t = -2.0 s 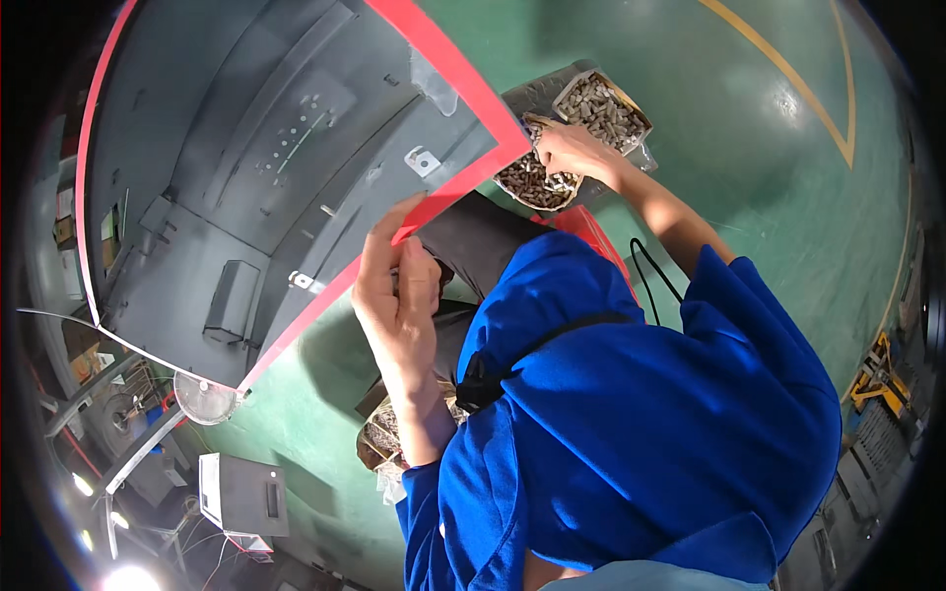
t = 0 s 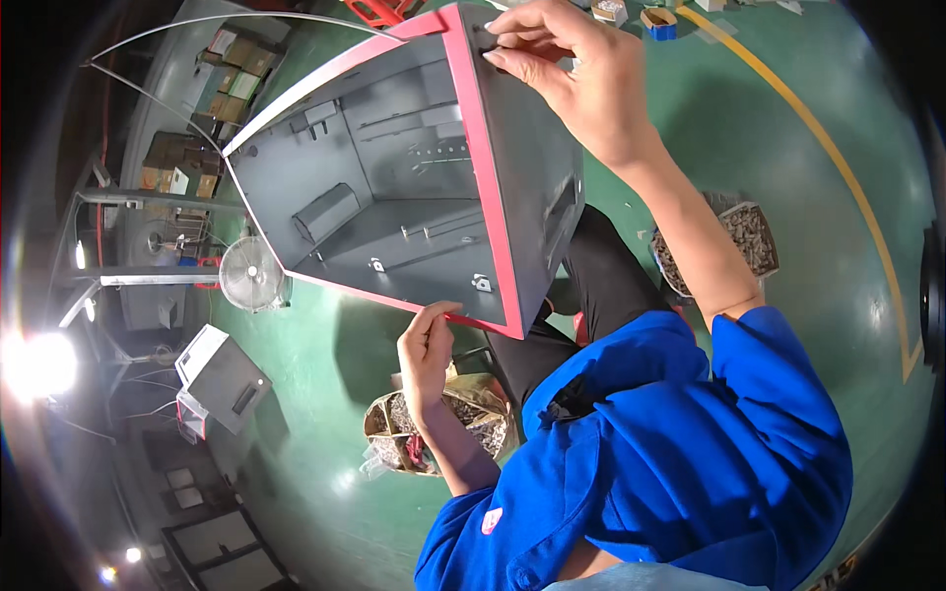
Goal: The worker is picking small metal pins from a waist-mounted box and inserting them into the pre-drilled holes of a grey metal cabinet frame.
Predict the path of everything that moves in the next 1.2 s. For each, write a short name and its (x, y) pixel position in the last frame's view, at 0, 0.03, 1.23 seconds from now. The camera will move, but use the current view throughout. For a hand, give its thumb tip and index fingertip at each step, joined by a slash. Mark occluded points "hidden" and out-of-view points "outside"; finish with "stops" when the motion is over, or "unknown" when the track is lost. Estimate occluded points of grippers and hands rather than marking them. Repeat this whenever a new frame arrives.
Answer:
small metal pin: (486, 40) (485, 38) (452, 55)
left hand: (440, 316)/(457, 309) (440, 315)/(457, 308) (417, 267)/(418, 250)
right hand: (501, 51)/(505, 30) (499, 50)/(507, 28) (473, 41)/(485, 59)

